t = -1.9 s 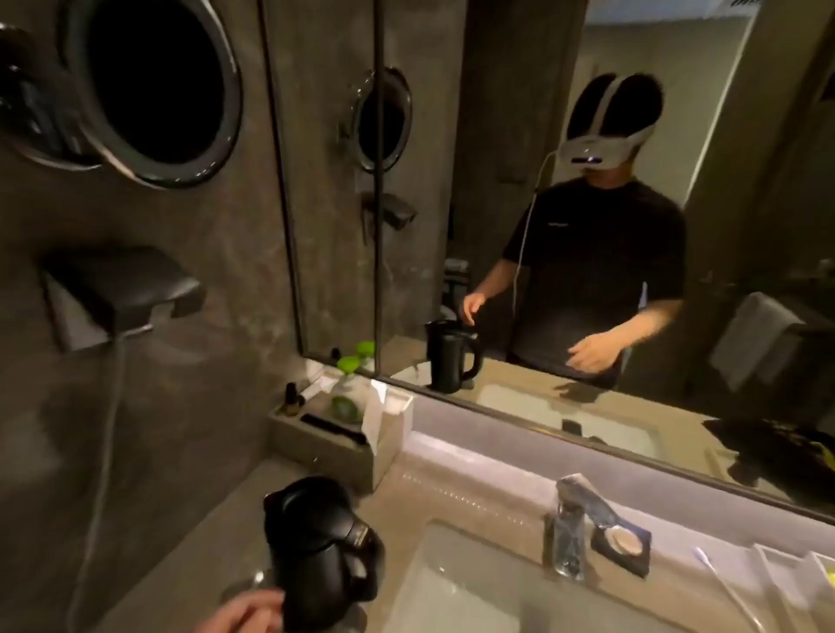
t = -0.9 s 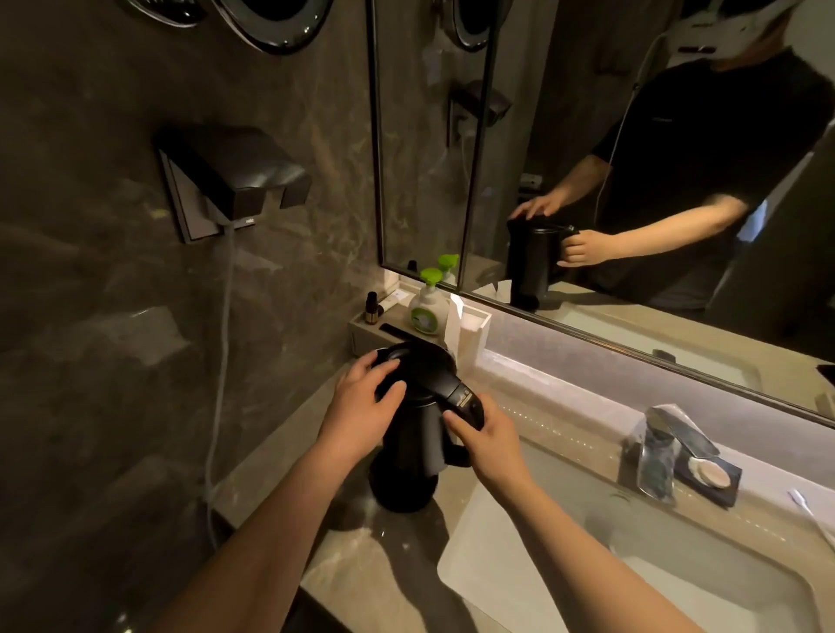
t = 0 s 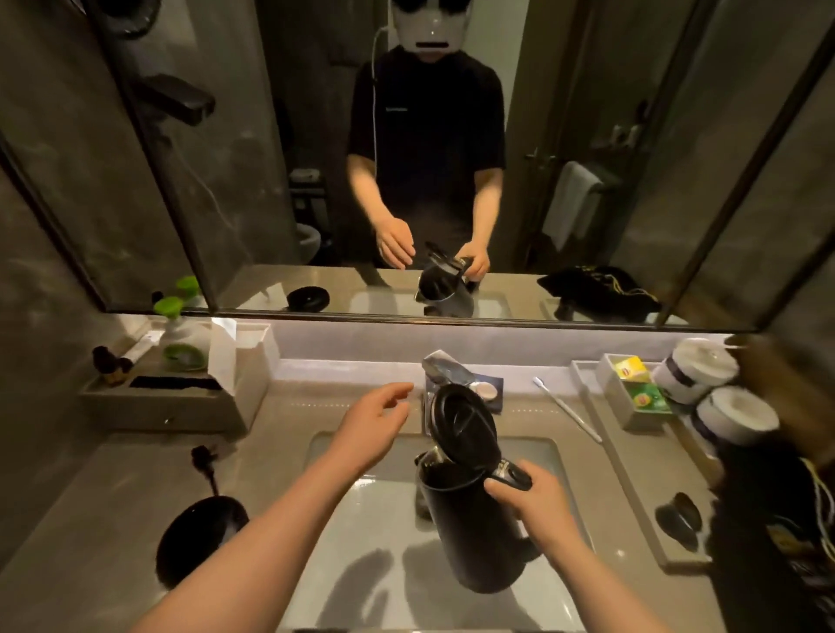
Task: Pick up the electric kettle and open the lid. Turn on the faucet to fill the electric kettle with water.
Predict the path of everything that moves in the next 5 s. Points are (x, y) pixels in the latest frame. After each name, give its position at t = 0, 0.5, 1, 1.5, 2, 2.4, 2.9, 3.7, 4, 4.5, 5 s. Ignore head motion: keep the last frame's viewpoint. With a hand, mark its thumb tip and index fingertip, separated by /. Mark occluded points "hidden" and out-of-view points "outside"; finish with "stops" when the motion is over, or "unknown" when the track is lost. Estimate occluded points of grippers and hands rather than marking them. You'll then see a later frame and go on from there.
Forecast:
black electric kettle: (471, 506) (467, 492) (458, 476) (456, 476) (452, 480) stops
left hand: (407, 405)/(414, 383) (454, 392)/(456, 367) (454, 384)/(456, 365) (450, 373)/(451, 372) (434, 381)/(451, 363) (433, 384)/(451, 362) (433, 385)/(449, 360) (433, 393)/(447, 360) stops
right hand: (486, 488)/(494, 483) (496, 476)/(501, 477) (486, 460)/(488, 462) (482, 458)/(485, 463) (477, 462)/(484, 467) stops

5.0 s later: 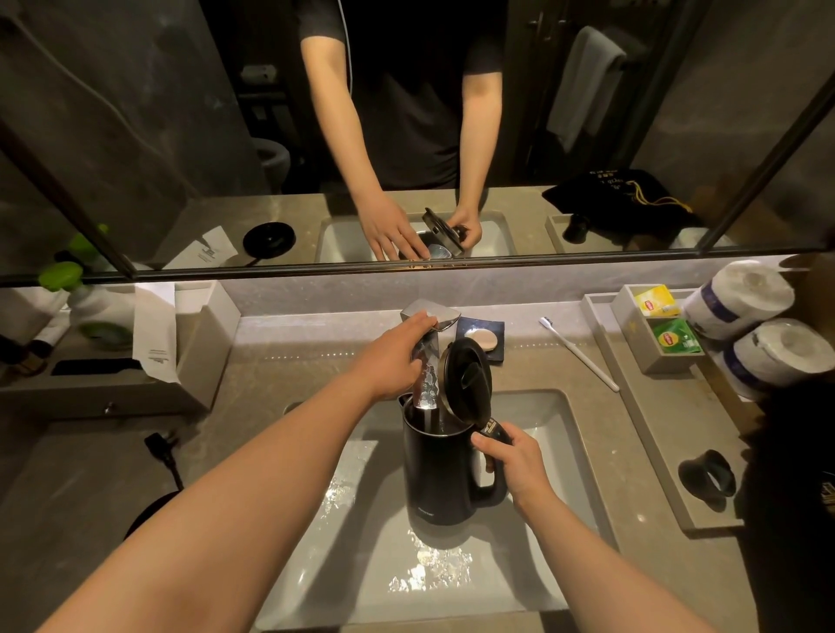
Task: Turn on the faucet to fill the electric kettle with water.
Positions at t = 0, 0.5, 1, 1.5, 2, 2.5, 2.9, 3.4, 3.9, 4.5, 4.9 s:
left hand: (419, 360)/(435, 314) (420, 357)/(433, 313) (432, 343)/(438, 311) (427, 346)/(442, 311) (425, 348)/(441, 312) (424, 350)/(441, 312) stops

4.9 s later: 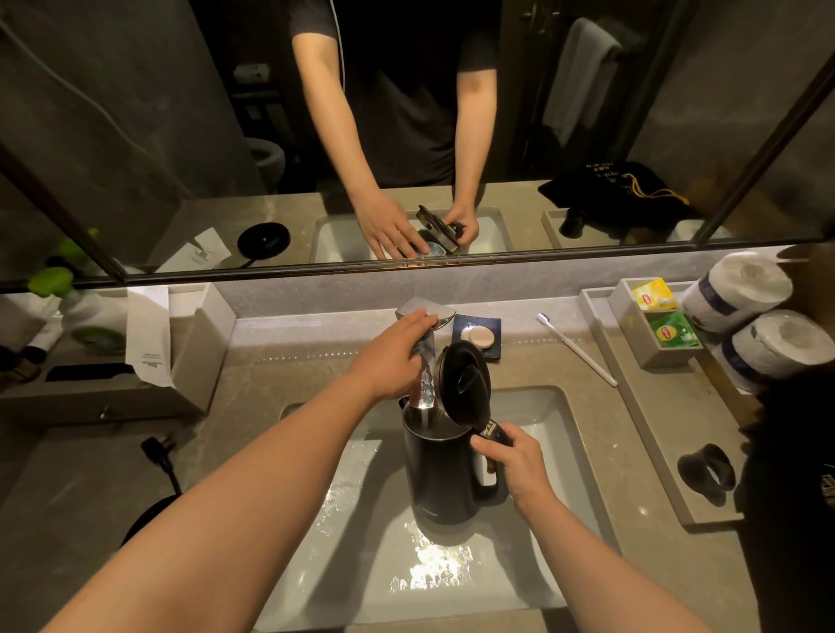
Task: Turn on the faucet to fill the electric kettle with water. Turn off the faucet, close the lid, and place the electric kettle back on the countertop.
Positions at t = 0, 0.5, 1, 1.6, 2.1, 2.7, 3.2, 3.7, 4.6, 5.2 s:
black electric kettle: (445, 456) (445, 456) (445, 455) (445, 456) (446, 455) (441, 455) (456, 466) (468, 495) (379, 486) (135, 553)
left hand: (417, 354)/(433, 311) (411, 353)/(433, 312) (413, 349)/(431, 314) (417, 348)/(431, 313) (418, 349)/(431, 314) (409, 360)/(441, 327) (452, 362)/(457, 343) (414, 413)/(428, 390) (302, 426)/(320, 413) (28, 550)/(25, 524)
right hand: (471, 441)/(479, 443) (473, 441)/(480, 444) (472, 440)/(479, 444) (473, 444)/(480, 446) (471, 442)/(478, 443) (470, 446)/(477, 448) (488, 463)/(492, 454) (513, 488)/(522, 482) (433, 468)/(440, 452) (205, 513)/(205, 490)

